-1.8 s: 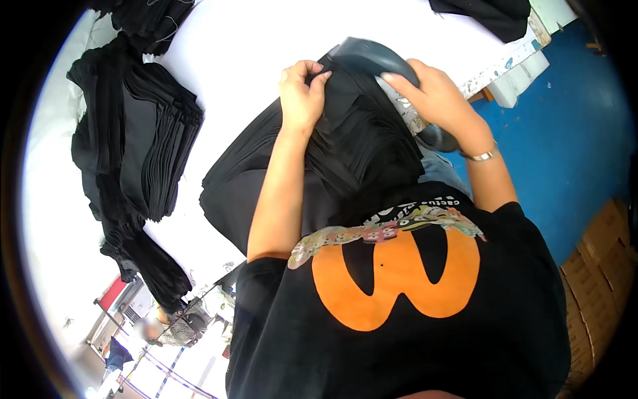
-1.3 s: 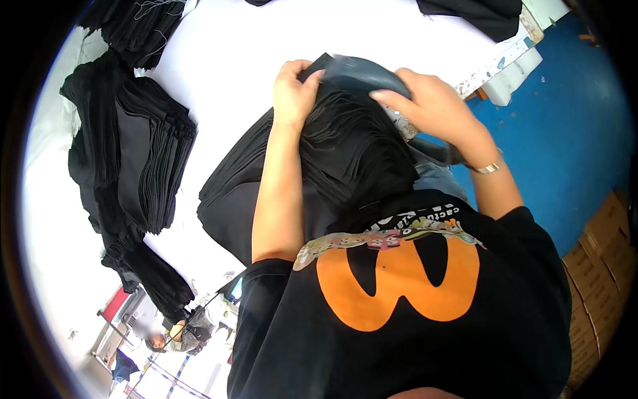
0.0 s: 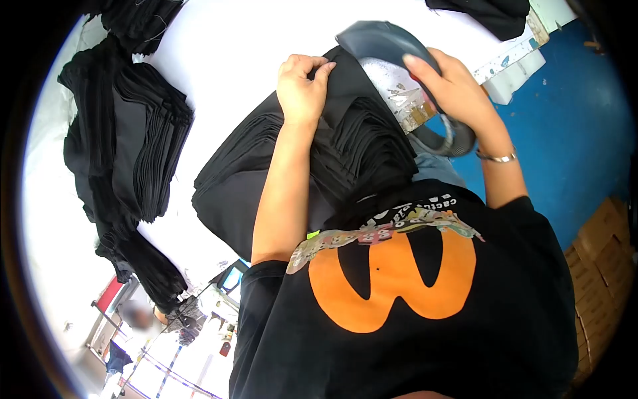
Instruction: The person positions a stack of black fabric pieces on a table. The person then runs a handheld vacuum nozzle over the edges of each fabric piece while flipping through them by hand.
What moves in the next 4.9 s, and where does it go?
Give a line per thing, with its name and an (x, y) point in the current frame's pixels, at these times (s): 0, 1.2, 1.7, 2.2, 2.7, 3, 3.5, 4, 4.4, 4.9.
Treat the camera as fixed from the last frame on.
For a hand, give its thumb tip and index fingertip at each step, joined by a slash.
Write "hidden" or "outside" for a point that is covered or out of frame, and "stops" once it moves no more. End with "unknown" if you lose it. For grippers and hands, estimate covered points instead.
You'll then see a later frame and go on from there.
dark gray handheld vacuum nozzle: (392, 44) (376, 59) (376, 39) (388, 70) (353, 53) (365, 61) (389, 64) (387, 75) (377, 76) (358, 47)
left hand: (330, 67)/(319, 59) (323, 62)/(327, 59) (311, 66)/(309, 63) (324, 75)/(313, 65) (311, 74)/(307, 69) (309, 75)/(309, 70) (293, 103)/(302, 102) (329, 78)/(316, 68) (304, 87)/(300, 91) (322, 68)/(318, 64)
right hand: (401, 57)/(413, 75) (398, 63)/(408, 84) (386, 50)/(397, 67) (396, 82)/(408, 91) (373, 62)/(384, 73) (382, 70)/(391, 81) (412, 80)/(413, 92) (400, 84)/(411, 92) (390, 86)/(401, 87) (374, 53)/(388, 70)

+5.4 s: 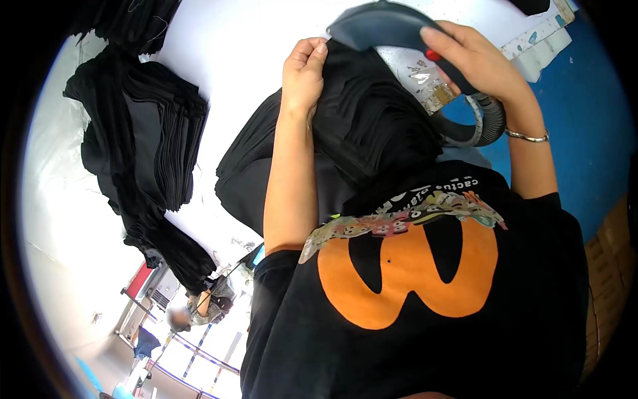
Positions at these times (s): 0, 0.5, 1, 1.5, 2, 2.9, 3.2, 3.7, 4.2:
dark gray handheld vacuum nozzle: (392, 27) (376, 26) (408, 47) (363, 26) (409, 29) (385, 42) (398, 38) (367, 23) (389, 57)
left hand: (321, 45)/(327, 43) (321, 68)/(326, 68) (334, 53)/(330, 49) (332, 53)/(335, 47) (320, 53)/(319, 46) (347, 69)/(332, 64) (323, 54)/(321, 48) (318, 58)/(311, 49) (325, 69)/(308, 59)
right hand: (418, 33)/(421, 52) (397, 41)/(409, 58) (420, 59)/(436, 75) (387, 36)/(398, 43) (435, 40)/(435, 53) (402, 56)/(417, 54) (416, 45)/(425, 59) (381, 36)/(401, 51) (405, 67)/(422, 67)

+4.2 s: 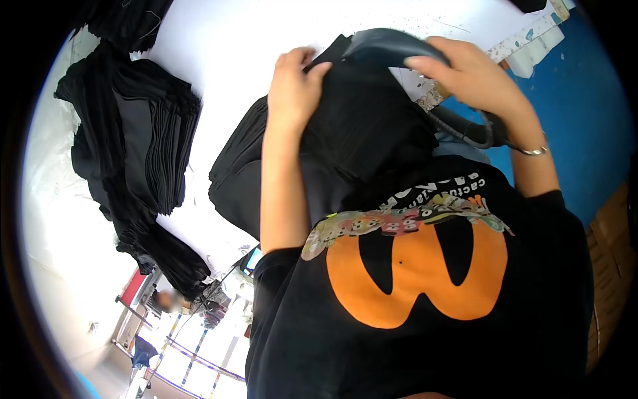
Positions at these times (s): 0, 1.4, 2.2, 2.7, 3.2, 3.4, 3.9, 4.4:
dark gray handheld vacuum nozzle: (394, 49) (394, 50) (384, 18) (436, 32) (455, 33) (455, 27) (447, 25) (389, 34)
stack of black fabric pieces: (353, 126) (359, 127) (364, 125) (360, 127) (355, 128) (358, 124) (368, 119) (374, 120)
left hand: (326, 62)/(308, 52) (336, 60)/(315, 52) (339, 50)/(338, 51) (340, 69)/(310, 58) (340, 83)/(330, 75) (340, 84)/(324, 74) (338, 57)/(332, 51) (337, 47)/(337, 46)
right hand: (411, 58)/(426, 60) (409, 57)/(423, 57) (402, 31)/(414, 47) (462, 54)/(465, 69) (481, 55)/(478, 74) (488, 58)/(480, 71) (478, 55)/(472, 66) (416, 60)/(432, 60)

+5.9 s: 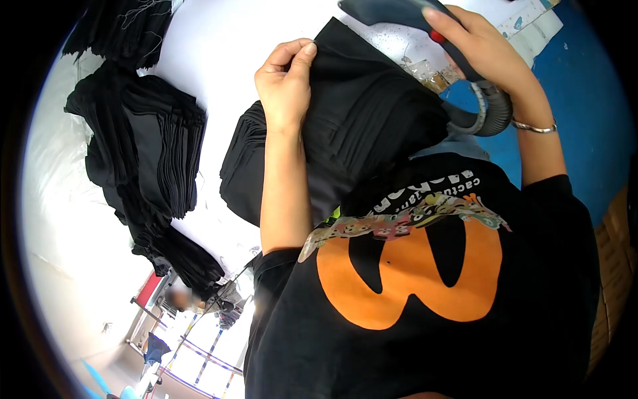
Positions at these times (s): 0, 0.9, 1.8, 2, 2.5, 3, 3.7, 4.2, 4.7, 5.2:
dark gray handheld vacuum nozzle: (401, 12) (365, 24) (397, 25) (364, 24) (412, 31) (376, 49) (376, 50) (405, 33) (431, 46) (384, 79)
stack of black fabric pieces: (359, 115) (367, 112) (359, 122) (364, 121) (363, 122) (365, 131) (360, 129) (359, 132) (354, 137) (352, 139)
left hand: (312, 46)/(313, 43) (324, 45)/(318, 43) (332, 58)/(331, 52) (326, 55)/(326, 49) (338, 67)/(311, 58) (353, 72)/(348, 69) (325, 73)/(325, 73) (346, 99)/(329, 81) (304, 112)/(319, 91) (310, 112)/(326, 92)
right hand: (422, 15)/(427, 28) (384, 32)/(395, 33) (417, 28)/(429, 47) (389, 25)/(400, 36) (435, 42)/(442, 57) (399, 59)/(408, 61) (395, 64)/(410, 73) (426, 47)/(442, 71) (467, 65)/(469, 83) (402, 95)/(427, 82)

